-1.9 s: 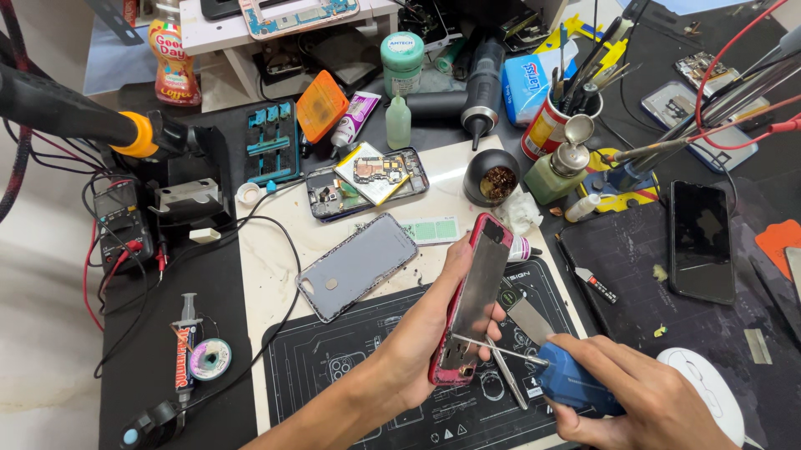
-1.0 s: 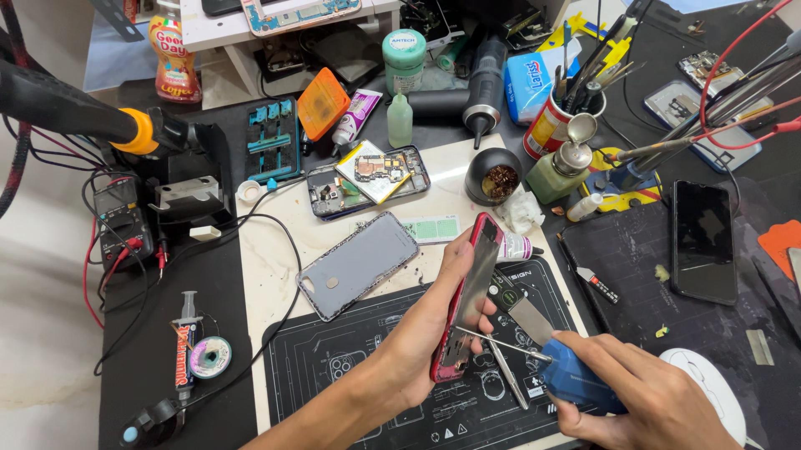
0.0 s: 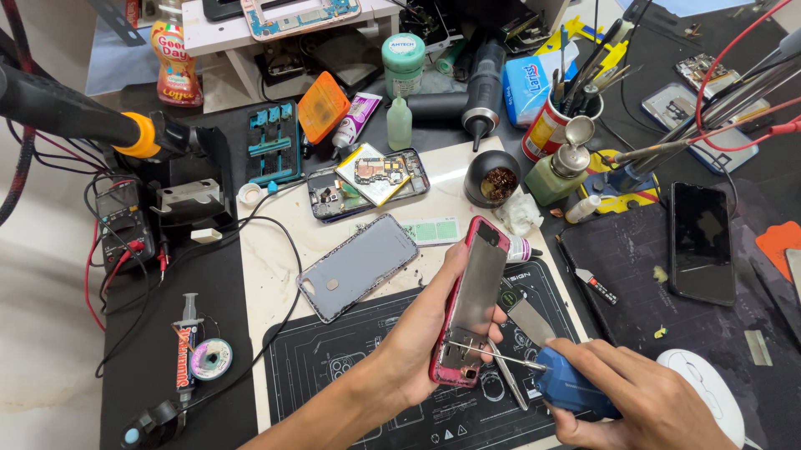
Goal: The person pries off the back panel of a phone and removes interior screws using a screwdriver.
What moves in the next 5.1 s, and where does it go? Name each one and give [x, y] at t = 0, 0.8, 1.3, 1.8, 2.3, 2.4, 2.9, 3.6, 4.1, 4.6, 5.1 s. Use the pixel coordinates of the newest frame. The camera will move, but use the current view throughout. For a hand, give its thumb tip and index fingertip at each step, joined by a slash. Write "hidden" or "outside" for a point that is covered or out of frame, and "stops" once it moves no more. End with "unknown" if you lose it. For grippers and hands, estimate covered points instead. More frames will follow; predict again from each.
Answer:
left hand: [454, 248]/[499, 284] [459, 251]/[505, 283] [458, 250]/[511, 285] [459, 248]/[516, 290] [460, 248]/[518, 291] [456, 247]/[517, 289] [455, 248]/[512, 280] [455, 247]/[512, 277] [454, 247]/[504, 274] [458, 247]/[479, 231] [455, 246]/[477, 229]

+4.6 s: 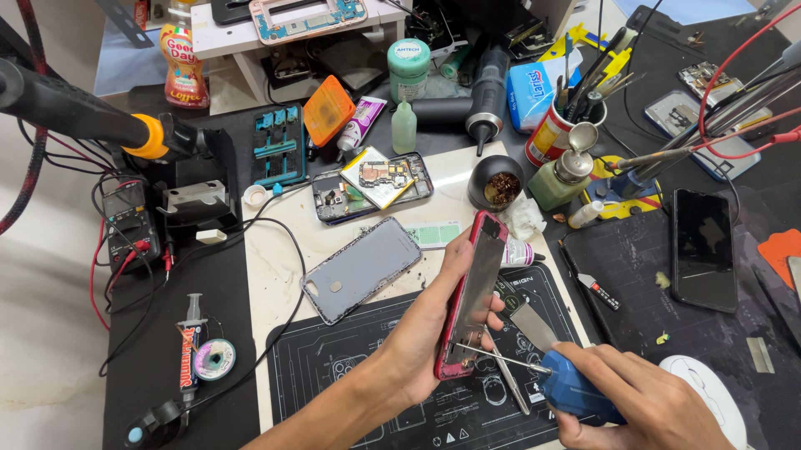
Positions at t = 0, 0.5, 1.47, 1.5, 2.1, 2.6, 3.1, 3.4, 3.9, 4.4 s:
pink phone frame: [472, 295] [472, 295] [471, 295] [471, 295] [477, 297] [476, 290] [478, 292] [480, 292] [470, 283] [447, 270]
blue electric screwdriver: [579, 386] [581, 385] [576, 386] [576, 385] [580, 380] [570, 393] [566, 397] [567, 397] [567, 397] [559, 402]
left hand: [462, 245]/[483, 230] [460, 245]/[481, 229] [459, 245]/[483, 232] [458, 245]/[483, 232] [461, 245]/[498, 255] [451, 235]/[511, 263] [452, 236]/[514, 263] [451, 236]/[518, 266] [430, 227]/[508, 260] [393, 225]/[481, 243]
right hand: [561, 412]/[562, 348] [566, 411]/[565, 349] [562, 414]/[563, 350] [563, 414]/[563, 350] [562, 410]/[559, 348] [555, 422]/[546, 356] [549, 427]/[541, 362] [550, 428]/[541, 361] [549, 428]/[542, 364] [541, 431]/[532, 364]

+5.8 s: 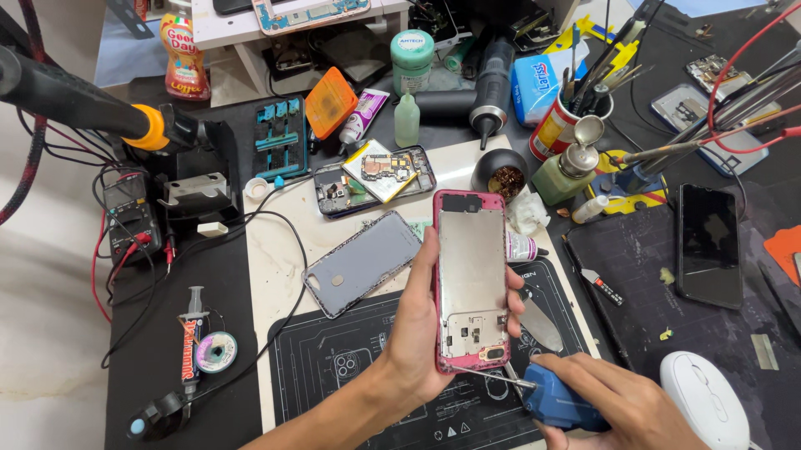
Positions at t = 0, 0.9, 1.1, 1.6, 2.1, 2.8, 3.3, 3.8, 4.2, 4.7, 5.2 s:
pink phone frame: [472, 281] [469, 278] [465, 274] [464, 278] [470, 279] [460, 272] [457, 268] [464, 273] stops
left hand: [425, 232]/[508, 259] [430, 229]/[501, 251] [428, 225]/[491, 235] [431, 227]/[482, 229] [431, 229]/[503, 264] [415, 223]/[494, 254] [410, 219]/[491, 251] [422, 220]/[502, 254] stops
right hand: [545, 430]/[539, 363] [547, 425]/[544, 361] [551, 423]/[546, 356] [551, 425]/[547, 361] [549, 427]/[545, 362] [559, 420]/[549, 355] [558, 422]/[551, 357] [551, 425]/[547, 361] [556, 425]/[550, 357] stops

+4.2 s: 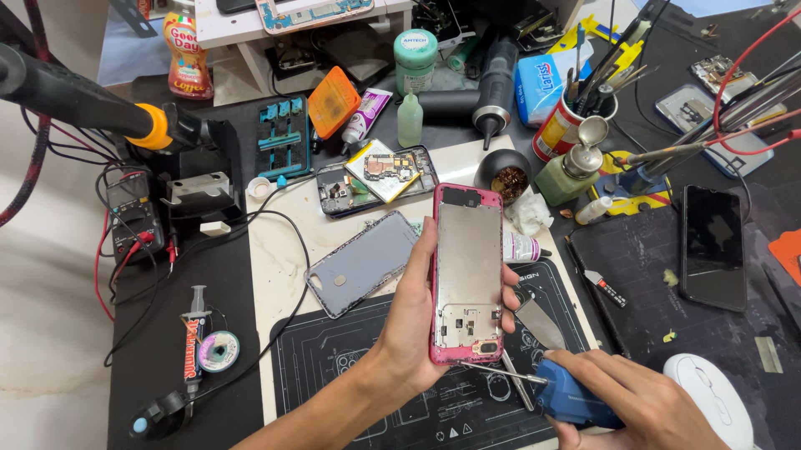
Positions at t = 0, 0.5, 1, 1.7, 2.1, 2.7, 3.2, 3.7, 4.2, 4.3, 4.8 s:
pink phone frame: [468, 274] [466, 273] [470, 274] [471, 277] [473, 277] [476, 280] [474, 280] [469, 279] [467, 279] [464, 281] [445, 353]
blue electric screwdriver: [576, 394] [578, 394] [577, 393] [574, 398] [573, 397] [574, 394] [573, 396] [574, 394] [584, 394] [590, 392] [612, 367]
left hand: [424, 222]/[505, 254] [422, 220]/[502, 252] [427, 220]/[505, 255] [431, 224]/[507, 259] [433, 226]/[510, 262] [437, 229]/[514, 280] [435, 231]/[509, 276] [434, 229]/[502, 270] [429, 230]/[502, 262] [429, 230]/[502, 262] [425, 317]/[442, 302]
right hand: [557, 425]/[551, 357] [559, 424]/[556, 359] [561, 423]/[555, 357] [555, 427]/[551, 361] [554, 426]/[550, 359] [557, 424]/[551, 356] [555, 426]/[550, 360] [561, 423]/[551, 357] [572, 431]/[557, 358] [579, 430]/[562, 360] [587, 395]/[582, 335]

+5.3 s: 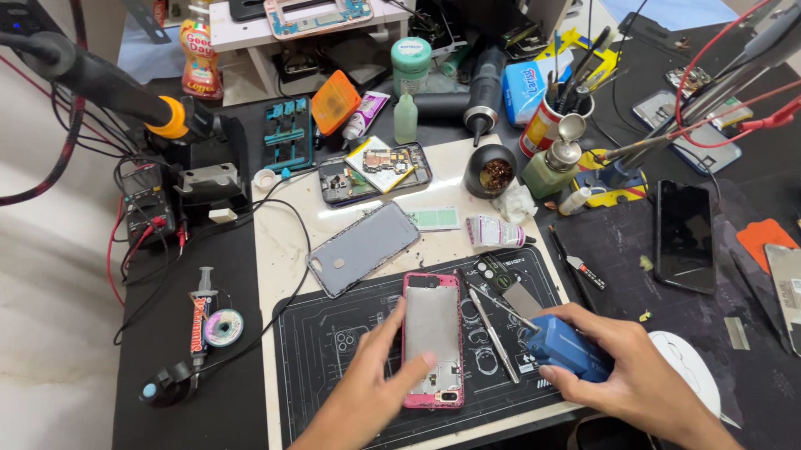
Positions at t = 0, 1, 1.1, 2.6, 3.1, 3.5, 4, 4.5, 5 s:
pink phone frame: [433, 340] [435, 339] [435, 339] [435, 339] [435, 339] [435, 339] [437, 342] [460, 353] [442, 350]
blue electric screwdriver: [567, 350] [566, 397] [570, 396] [596, 366] [620, 326] [623, 322] [627, 318] [646, 303] [550, 359]
left hand: [429, 356]/[405, 303] [433, 424]/[412, 415] [435, 425]/[414, 416] [430, 401]/[418, 389] [451, 248]/[438, 237] [429, 249]/[435, 244] [422, 342]/[480, 332] [438, 354]/[448, 344] [451, 333]/[449, 266]
right hand: [544, 377]/[537, 328] [563, 436]/[531, 370] [575, 434]/[536, 369] [607, 402]/[565, 341] [601, 355]/[585, 296] [602, 350]/[586, 290] [608, 347]/[593, 287] [620, 329]/[617, 275] [535, 384]/[528, 336]

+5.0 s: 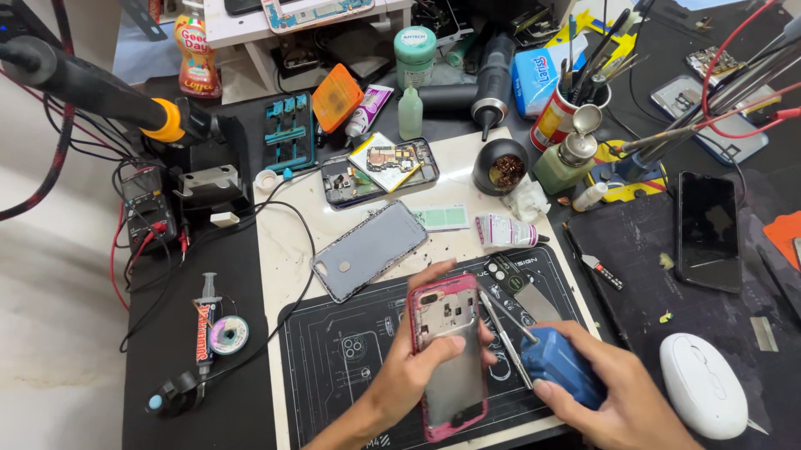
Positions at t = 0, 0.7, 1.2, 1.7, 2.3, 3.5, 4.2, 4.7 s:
blue electric screwdriver: [561, 368] [505, 403] [503, 404] [505, 401] [503, 404] stops
left hand: [455, 345]/[452, 273] [468, 350]/[428, 294] stops
right hand: [544, 394]/[537, 342] [490, 418]/[497, 362] [486, 420]/[495, 362] [489, 419]/[496, 361] [485, 421]/[494, 362] [492, 409]/[495, 372] [501, 411]/[498, 367] [508, 406]/[501, 366]

